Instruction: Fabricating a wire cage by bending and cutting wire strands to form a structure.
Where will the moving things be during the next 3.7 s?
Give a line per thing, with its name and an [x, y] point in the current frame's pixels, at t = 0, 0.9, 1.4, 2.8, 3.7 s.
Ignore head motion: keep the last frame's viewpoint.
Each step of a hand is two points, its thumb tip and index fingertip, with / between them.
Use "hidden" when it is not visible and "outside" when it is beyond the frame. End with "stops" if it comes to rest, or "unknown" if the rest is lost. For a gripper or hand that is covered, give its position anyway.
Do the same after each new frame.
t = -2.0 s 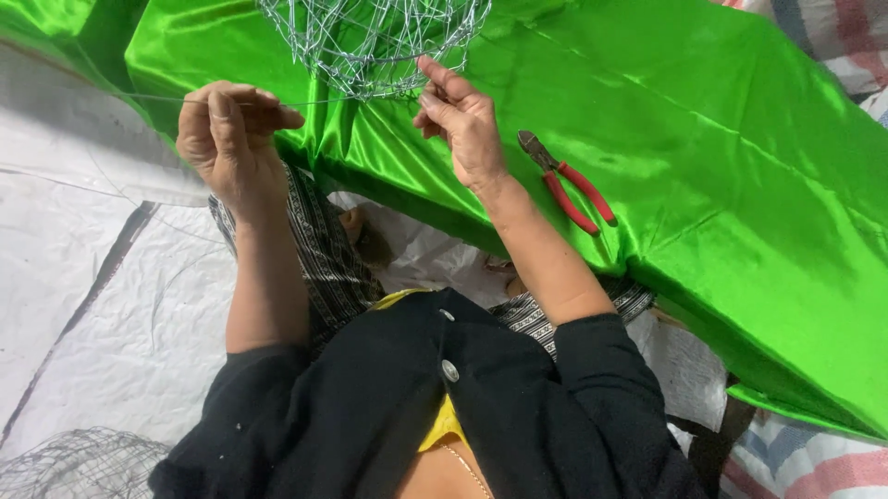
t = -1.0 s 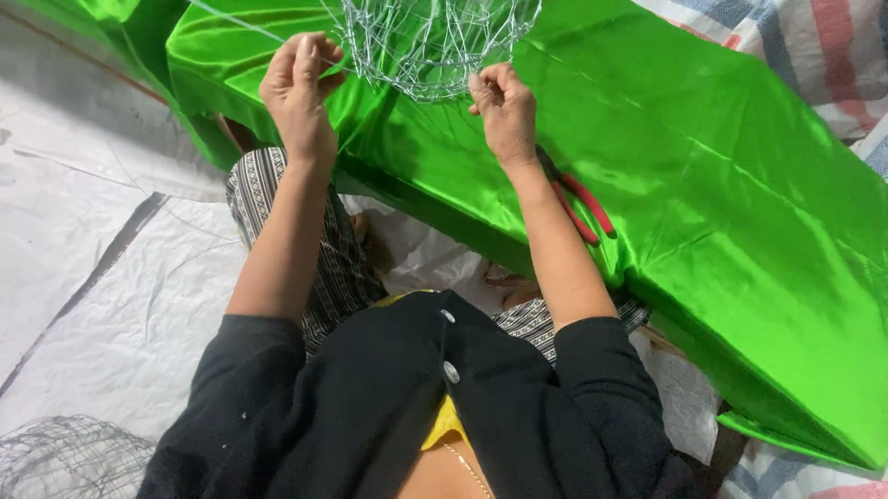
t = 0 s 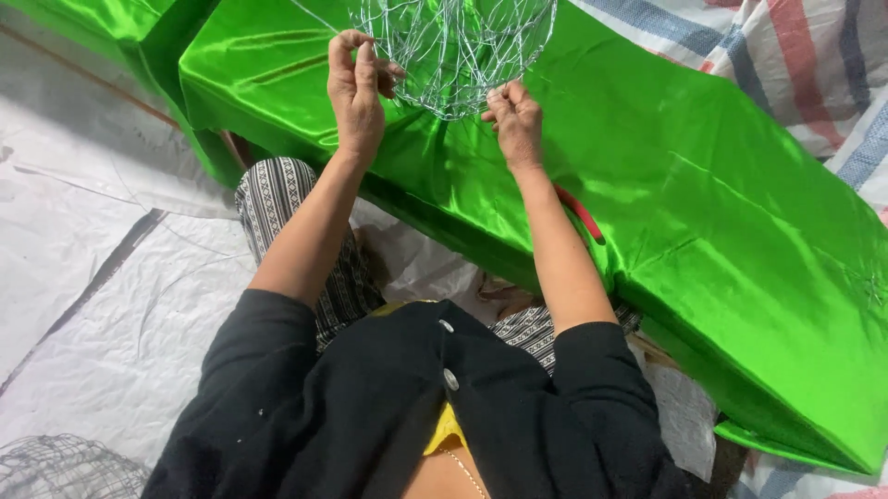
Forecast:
woven silver wire cage: [455, 44] [472, 103] [460, 89] [452, 102] [541, 97]
long thin wire strand: [340, 33] [420, 76] [382, 71] [462, 148] [533, 139]
left hand: [370, 49]/[372, 40] [393, 43]/[394, 43] [399, 73]/[396, 80] [431, 160]/[427, 153] [530, 165]/[500, 123]
right hand: [493, 94]/[492, 105] [532, 122]/[542, 98] [492, 153]/[495, 140] [478, 154]/[473, 147] [523, 109]/[539, 124]

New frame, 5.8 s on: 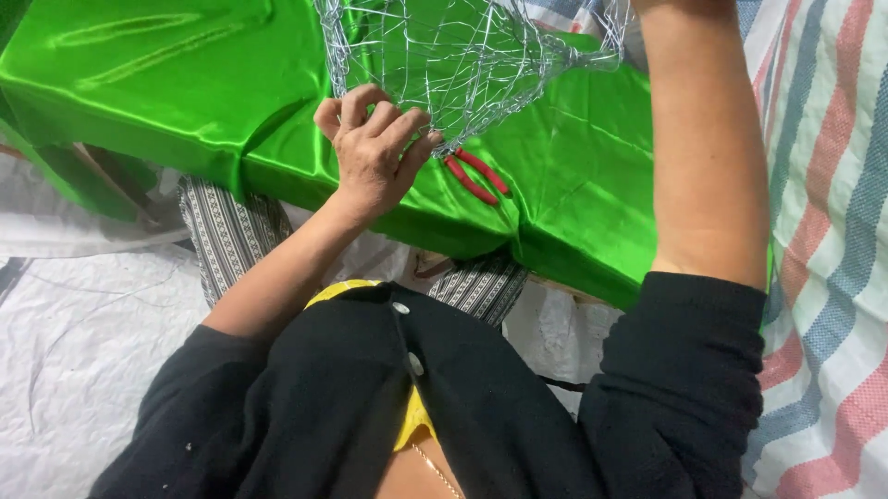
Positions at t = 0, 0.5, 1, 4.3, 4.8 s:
woven silver wire cage: [437, 58] [431, 55] [435, 41] [423, 75] [424, 69]
left hand: [443, 132]/[427, 118] [441, 145]/[430, 119] [447, 132]/[432, 97] [445, 134]/[421, 81] [448, 132]/[430, 85]

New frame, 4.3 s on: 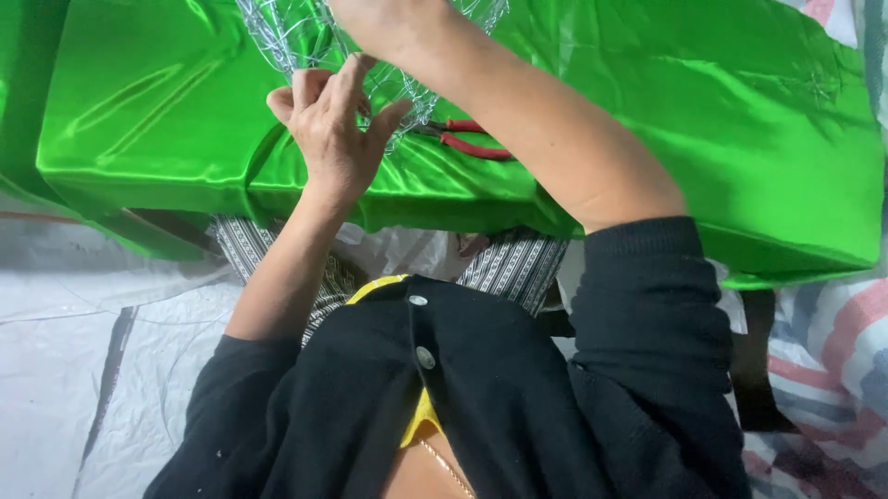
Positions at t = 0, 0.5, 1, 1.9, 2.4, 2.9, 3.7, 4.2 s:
woven silver wire cage: [372, 42] [369, 35] [350, 30] [352, 19] [336, 20] [345, 19] [355, 24] [360, 34]
long thin wire strand: hidden hidden [340, 19] [394, 21] [410, 135] [438, 143] [425, 154] [450, 183]
left hand: [418, 98]/[370, 49] [419, 95]/[379, 51] [408, 94]/[367, 54] [400, 91]/[354, 53] [390, 82]/[348, 45] [395, 88]/[359, 48] [400, 87]/[364, 45] [411, 95]/[379, 58]

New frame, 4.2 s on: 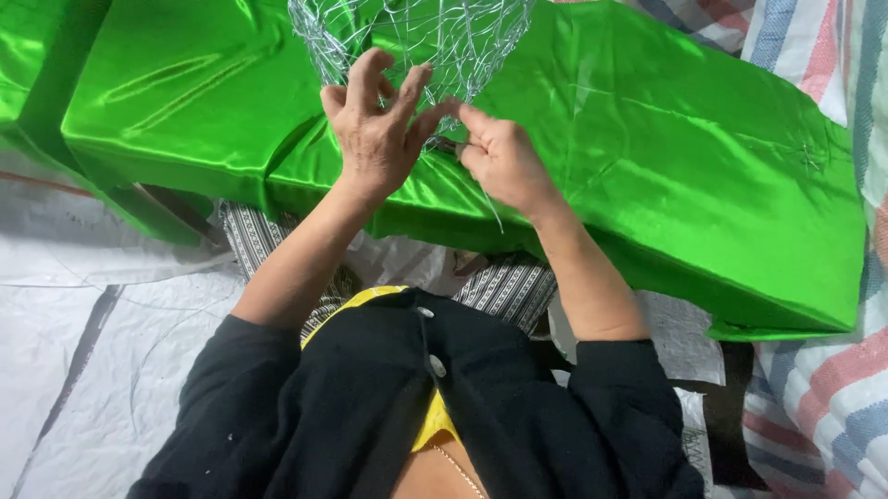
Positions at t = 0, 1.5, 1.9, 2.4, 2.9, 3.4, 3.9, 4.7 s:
long thin wire strand: [480, 187] [494, 173] [493, 171] [491, 160] [487, 172] [434, 94] [435, 74] [468, 86]
left hand: [454, 100]/[431, 63] [451, 97]/[431, 66] [442, 91]/[420, 61] [436, 92]/[418, 57] [436, 96]/[413, 58] [443, 94]/[410, 77] [438, 99]/[413, 72] [429, 96]/[397, 44]
right hand: [466, 153]/[443, 99] [449, 64]/[437, 37] [438, 57]/[431, 25] [430, 61]/[423, 25] [428, 65]/[416, 44] [426, 77]/[433, 65] [432, 62]/[435, 64] [468, 93]/[454, 114]

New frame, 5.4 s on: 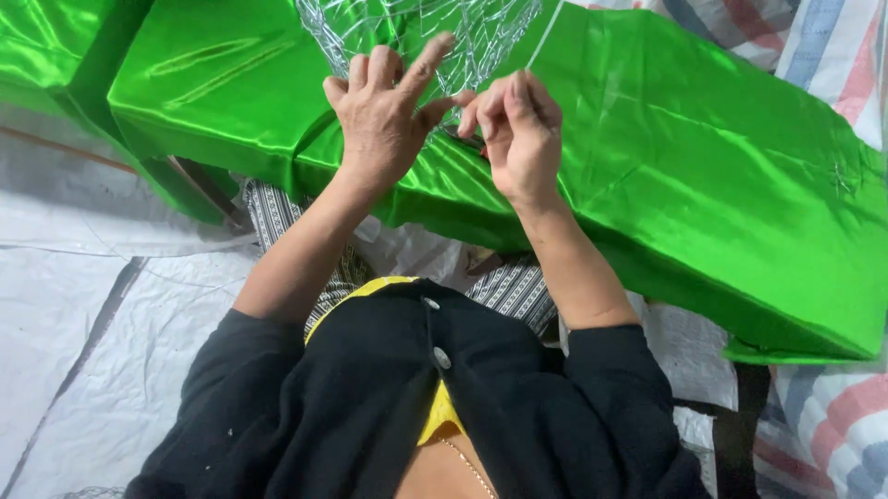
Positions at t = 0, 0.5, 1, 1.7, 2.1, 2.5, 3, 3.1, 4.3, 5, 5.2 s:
woven silver wire cage: [420, 35] [421, 36] [423, 43] [445, 58] [476, 79] [494, 90] [469, 82] [460, 82] [452, 81] [434, 69] [431, 62]
long thin wire strand: [534, 58] [534, 60] [532, 99] [560, 64] [585, 65] [615, 88] [613, 89] [608, 91] [643, 88] [606, 140] [584, 150]
left hand: [467, 96]/[444, 30] [457, 103]/[452, 44] [442, 91]/[433, 55] [456, 97]/[430, 41] [467, 110]/[465, 81] [482, 109]/[504, 80] [488, 98]/[509, 78] [484, 98]/[503, 75] [472, 123]/[473, 68] [467, 117]/[446, 82] [467, 115]/[444, 80]
right hand: [516, 88]/[492, 114] [525, 83]/[495, 115] [523, 120]/[493, 154] [564, 82]/[532, 110] [595, 87]/[562, 111] [618, 105]/[584, 119] [611, 107]/[577, 120] [603, 110]/[572, 121] [645, 114]/[602, 127] [486, 198]/[478, 167] [471, 196]/[458, 183]

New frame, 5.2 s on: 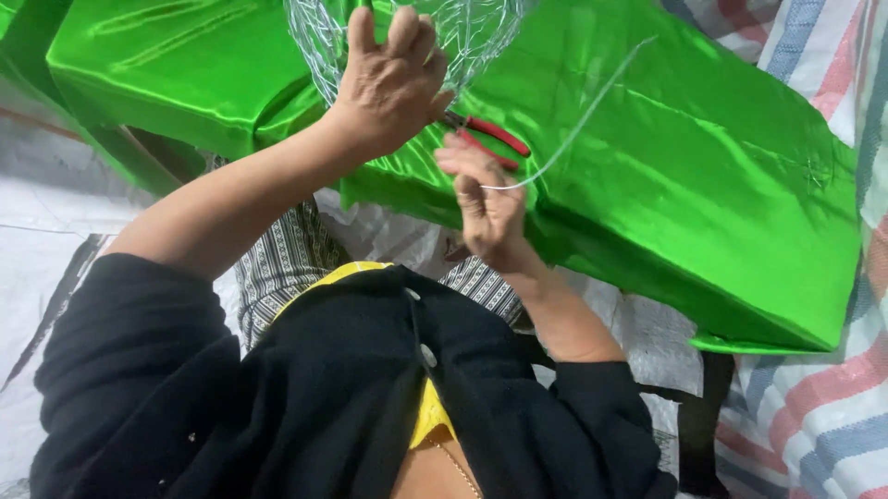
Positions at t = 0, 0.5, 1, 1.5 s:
woven silver wire cage: [413, 35] [425, 43] [432, 45] [424, 48]
long thin wire strand: [572, 136] [578, 97] [577, 118] [562, 137]
left hand: [451, 94]/[427, 55] [432, 104]/[437, 45] [429, 100]/[417, 67] [429, 96]/[400, 93]
right hand: [453, 180]/[439, 166] [562, 128]/[514, 130] [457, 148]/[469, 108] [440, 162]/[434, 156]

